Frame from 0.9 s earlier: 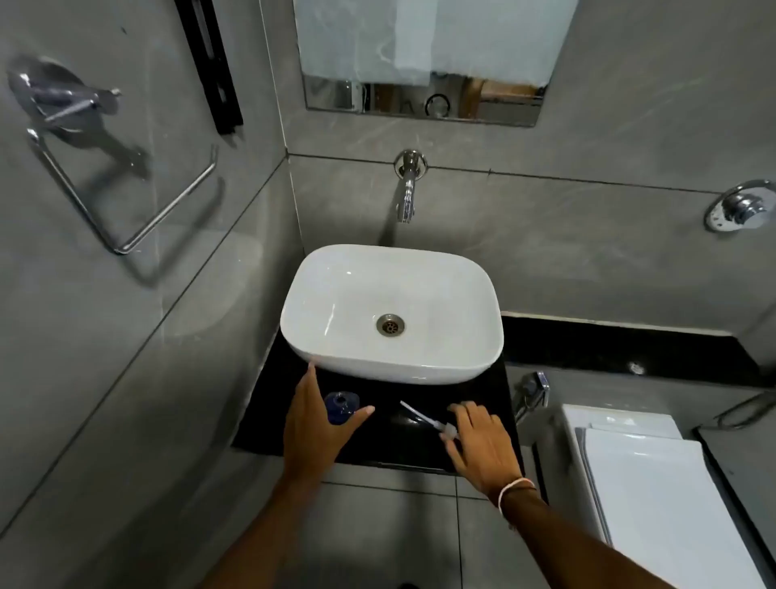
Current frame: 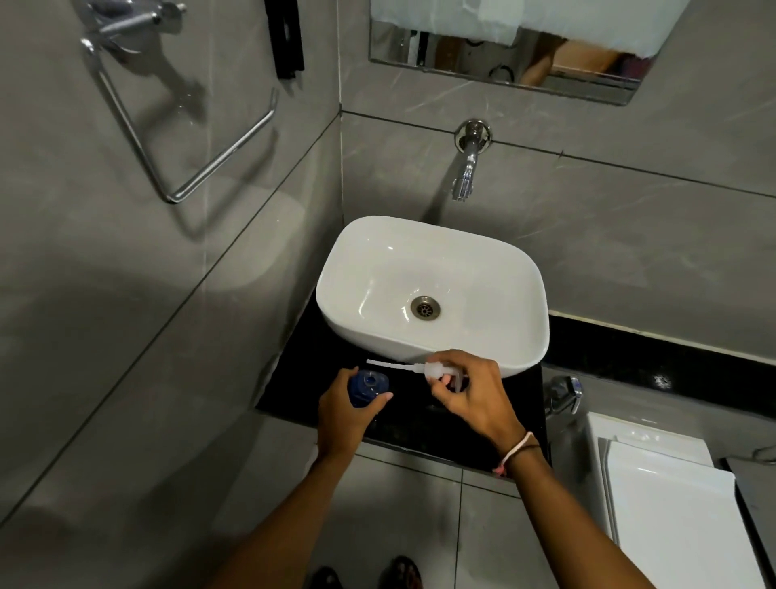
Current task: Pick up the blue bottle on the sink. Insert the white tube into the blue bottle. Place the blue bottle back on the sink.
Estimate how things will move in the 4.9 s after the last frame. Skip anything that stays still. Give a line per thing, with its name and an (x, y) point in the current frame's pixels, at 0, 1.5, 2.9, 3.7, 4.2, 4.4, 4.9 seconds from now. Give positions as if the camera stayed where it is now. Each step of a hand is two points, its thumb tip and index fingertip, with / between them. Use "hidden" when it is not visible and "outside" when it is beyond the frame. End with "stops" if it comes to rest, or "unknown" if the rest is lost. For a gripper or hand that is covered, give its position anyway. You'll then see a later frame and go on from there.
white pump with tube: (428, 369) (374, 375) stops
left hand: (392, 397)/(365, 378) (383, 397)/(366, 379) (385, 402)/(357, 371) (380, 403)/(358, 379) stops
right hand: (431, 380)/(428, 366) (367, 404)/(366, 353) (377, 391)/(369, 362) (360, 395)/(371, 360) (366, 400)/(368, 358) (372, 393)/(375, 375) (375, 385)/(372, 367)

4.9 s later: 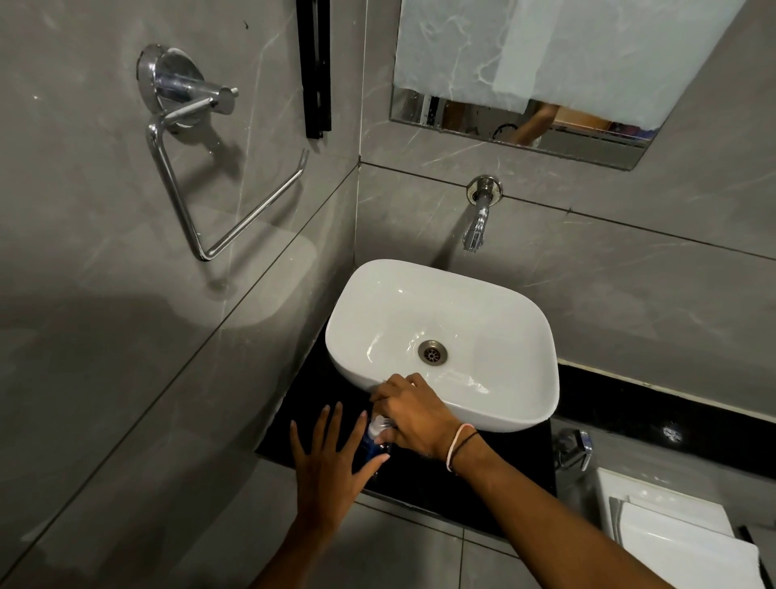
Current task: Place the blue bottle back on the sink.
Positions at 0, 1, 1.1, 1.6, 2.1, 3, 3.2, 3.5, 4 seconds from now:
blue bottle: (371, 446) (373, 448) (372, 448) (374, 448) (374, 443) (370, 448) (372, 444) (374, 442) (330, 416)
white pump with tube: (380, 426) (380, 427) (380, 427) (380, 427) (380, 424) (376, 425) (377, 424) (376, 426) (330, 400)
left hand: (386, 461)/(361, 430) (383, 455)/(360, 425) (383, 457)/(360, 422) (381, 454)/(359, 420) (382, 454)/(356, 421) (385, 457)/(359, 424) (384, 453)/(358, 424) (379, 453)/(351, 425) (334, 429)/(314, 412)
right hand: (381, 435)/(378, 416) (373, 432)/(375, 398) (372, 437)/(371, 387) (372, 431)/(374, 393) (372, 433)/(371, 419) (361, 437)/(381, 416) (372, 441)/(380, 402) (395, 465)/(399, 444) (338, 437)/(353, 426)

